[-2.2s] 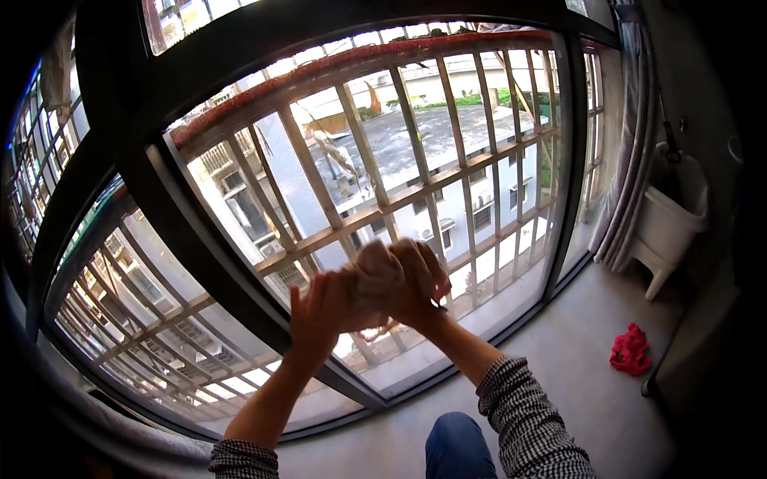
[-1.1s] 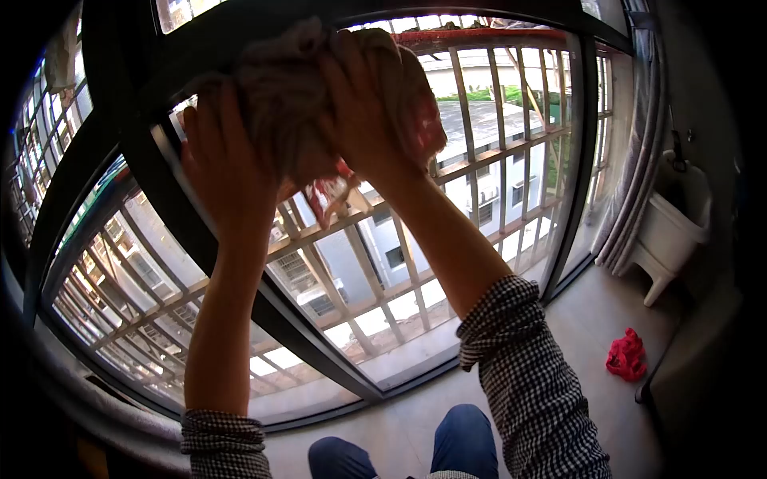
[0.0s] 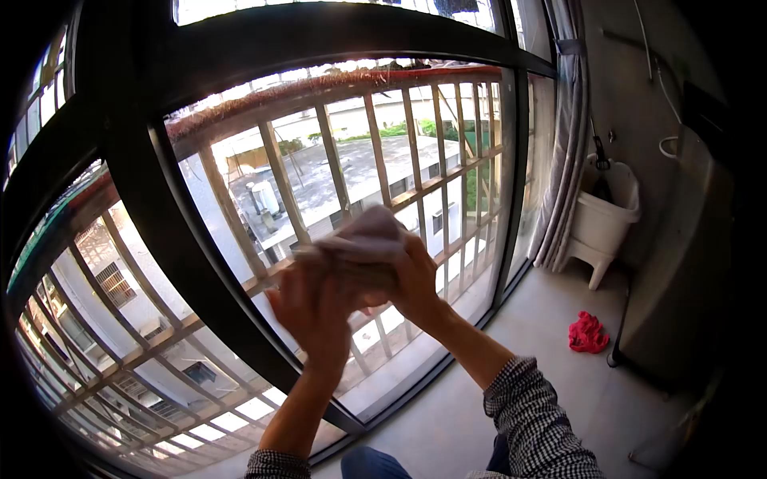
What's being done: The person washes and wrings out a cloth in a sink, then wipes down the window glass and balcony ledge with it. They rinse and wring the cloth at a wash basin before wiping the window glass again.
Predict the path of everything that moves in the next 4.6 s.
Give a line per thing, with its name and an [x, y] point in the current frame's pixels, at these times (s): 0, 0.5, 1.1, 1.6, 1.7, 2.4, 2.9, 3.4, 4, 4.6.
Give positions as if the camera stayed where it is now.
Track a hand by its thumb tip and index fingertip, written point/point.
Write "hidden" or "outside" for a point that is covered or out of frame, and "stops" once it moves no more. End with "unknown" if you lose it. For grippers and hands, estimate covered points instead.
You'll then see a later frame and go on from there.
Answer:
grey-pink cleaning cloth: [357, 249] [252, 128] [467, 125] [333, 186] [341, 174] [472, 227] [379, 260] [492, 172] [395, 336] [441, 378]
small white scrap: hidden hidden hidden hidden hidden hidden hidden hidden [441, 366] [415, 426]
left hand: [341, 293]/[326, 270] [312, 189]/[259, 157] [471, 152]/[474, 138] [330, 222]/[283, 198] [355, 203]/[307, 169] [467, 242]/[472, 228] [364, 307]/[348, 288] [479, 181]/[484, 167] [399, 353]/[375, 346] [417, 429]/[412, 428]
right hand: [370, 267]/[377, 244] [267, 161]/[252, 126] [465, 148]/[477, 121] [329, 215]/[333, 174] [332, 198]/[335, 165] [463, 239]/[469, 223] [388, 280]/[388, 258] [472, 172]/[487, 155] [402, 340]/[401, 331] [470, 362]/[464, 355]

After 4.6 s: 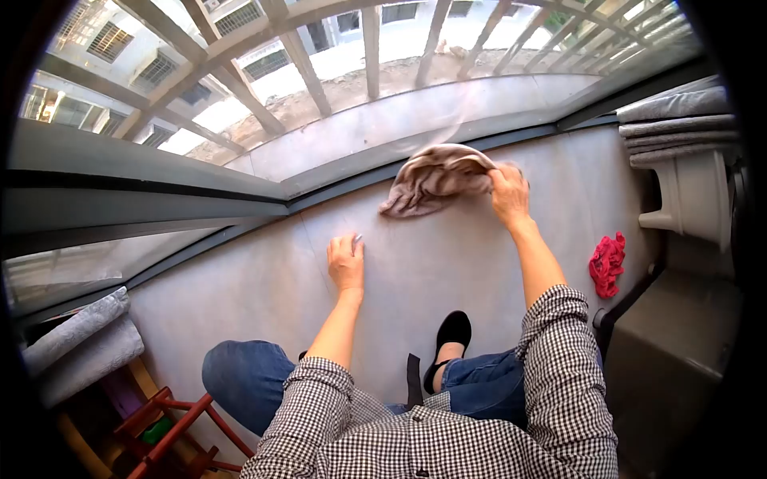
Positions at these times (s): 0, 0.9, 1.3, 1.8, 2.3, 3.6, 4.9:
grey-pink cleaning cloth: [434, 180] [388, 196] [376, 200] [298, 271] [455, 188] [190, 268] [361, 266]
small white scrap: [357, 239] [340, 236] [341, 239] [319, 235] [297, 230] hidden hidden
left hand: [358, 244]/[352, 238] [335, 235]/[341, 234] [345, 238]/[346, 233] [342, 232]/[343, 227] [300, 230]/[297, 225] [204, 312]/[204, 311] [388, 206]/[395, 204]
right hand: [489, 184]/[488, 167] [392, 216]/[403, 197] [381, 231]/[385, 210] [338, 292]/[327, 275] [449, 186]/[475, 173] [199, 274]/[196, 268] [356, 307]/[357, 280]

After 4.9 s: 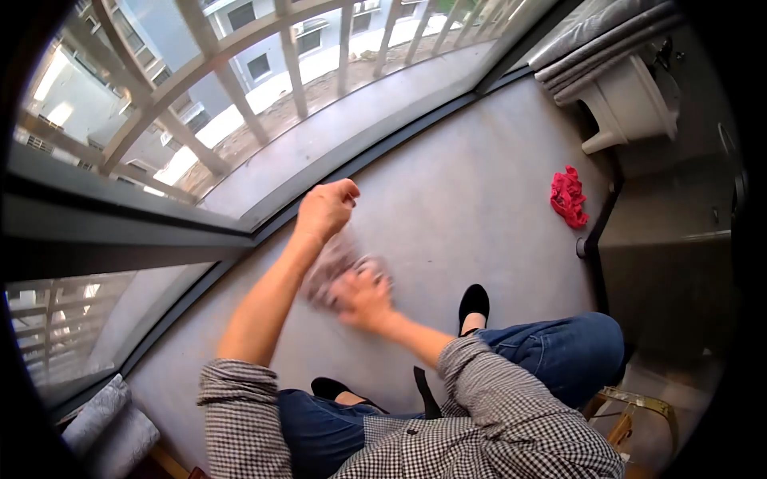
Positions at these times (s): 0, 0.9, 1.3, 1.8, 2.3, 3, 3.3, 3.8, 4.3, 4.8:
grey-pink cleaning cloth: [339, 273] [537, 238] [521, 195] [412, 263] [515, 127] [511, 32] [423, 98] [492, 37] outside outside
left hand: [346, 200]/[352, 197] [427, 259]/[426, 260] [428, 263]/[425, 264] [364, 191]/[364, 193] [391, 180]/[392, 184] outside outside outside outside unknown
right hand: [348, 314]/[340, 287] [522, 245]/[539, 251] [496, 201]/[512, 197] [436, 268]/[427, 268] [498, 144]/[503, 131] [495, 35]/[516, 31] [413, 89]/[431, 87] [485, 28]/[491, 28] outside outside

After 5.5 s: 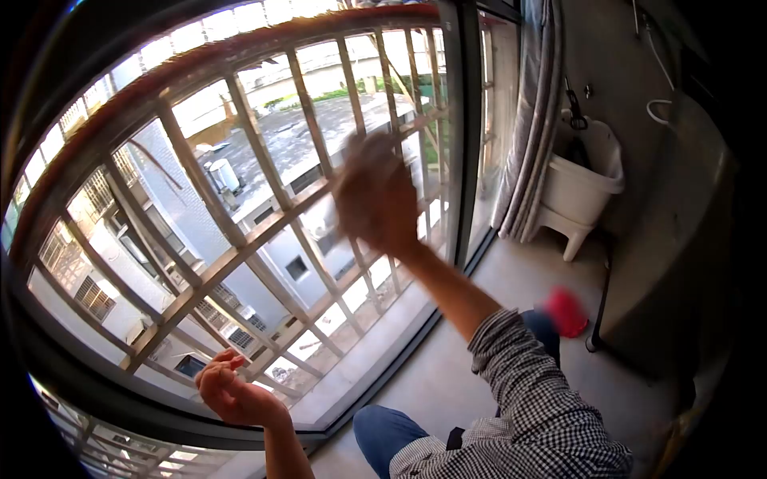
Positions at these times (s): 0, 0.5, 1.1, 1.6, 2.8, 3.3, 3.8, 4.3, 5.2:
grey-pink cleaning cloth: [369, 180] [119, 224] [441, 177] [492, 288] [627, 150] [607, 131] [600, 123] [590, 132] [587, 114]
left hand: [218, 371]/[218, 365] [155, 393]/[152, 362] [236, 298]/[232, 288] [453, 195]/[456, 193] [601, 119]/[599, 122] [600, 122]/[600, 131] [601, 116]/[594, 118] [588, 128]/[580, 129] [583, 101]/[583, 105]
right hand: [348, 194]/[352, 183] [132, 311]/[118, 293] [438, 181]/[444, 165] [494, 283]/[487, 271] [643, 151]/[629, 153] [614, 127]/[609, 135] [590, 83]/[594, 84] [597, 88]/[596, 85] [593, 128]/[590, 119]

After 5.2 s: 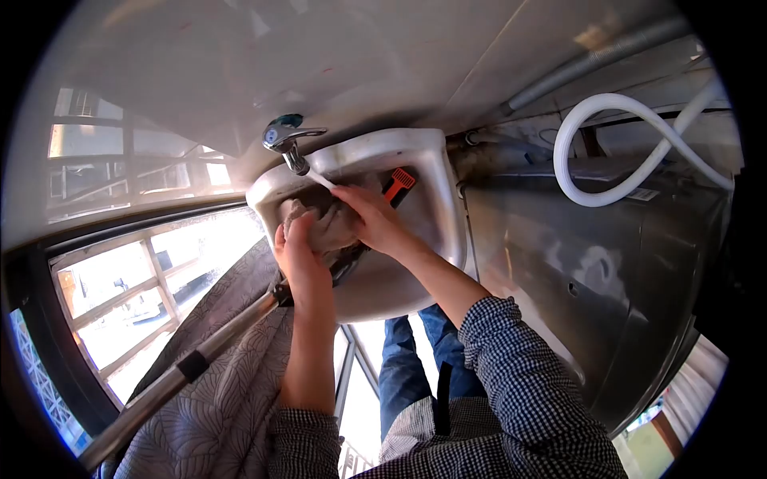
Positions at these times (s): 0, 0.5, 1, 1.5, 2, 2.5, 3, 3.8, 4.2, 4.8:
grey-pink cleaning cloth: [328, 223] [308, 213] [344, 194] [352, 195] [336, 200] [339, 201] [364, 200] [354, 228] [324, 237] [361, 200]
metal-handled sponge mop: [278, 295] [278, 295] [278, 295] [278, 283] [323, 320] [320, 298] [286, 248] stops
left hand: [297, 219]/[301, 208] [275, 221]/[274, 210] [335, 248]/[316, 242] [283, 255]/[282, 270] [337, 296]/[325, 305] [303, 297]/[308, 288] [348, 202]/[345, 198] [312, 218]/[315, 218] [293, 235]/[303, 245] [318, 191]/[349, 190]
right hand: [358, 217]/[335, 189] [347, 209]/[345, 194] [344, 192]/[347, 187] [363, 196]/[356, 184] [344, 197]/[334, 188] [346, 195]/[340, 185] [354, 193]/[356, 191] [395, 207]/[385, 195] [356, 218]/[357, 204] [361, 221]/[355, 194]

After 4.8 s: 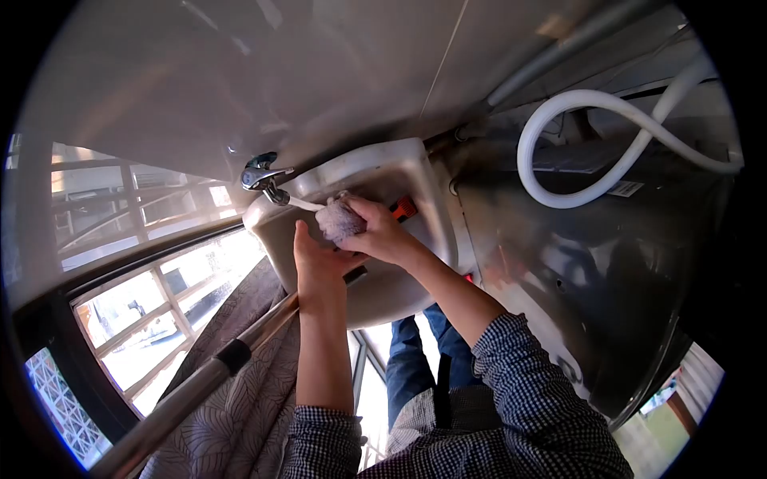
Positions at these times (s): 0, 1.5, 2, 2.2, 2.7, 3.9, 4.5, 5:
grey-pink cleaning cloth: [339, 220] [353, 236] [337, 223] [318, 216] [306, 207] [368, 286] [358, 306] [369, 313]
left hand: [300, 216]/[330, 209] [375, 248]/[346, 237] [319, 206]/[333, 201] [308, 204]/[316, 191] [301, 205]/[312, 190] [340, 298]/[357, 280] [328, 299]/[341, 285] [369, 334]/[359, 333]
right hand: [337, 243]/[330, 218] [338, 221]/[338, 219] [311, 197]/[317, 202] [313, 198]/[312, 201] [295, 192]/[290, 176] [375, 235]/[372, 212] [357, 300]/[352, 281] [377, 278]/[363, 286]

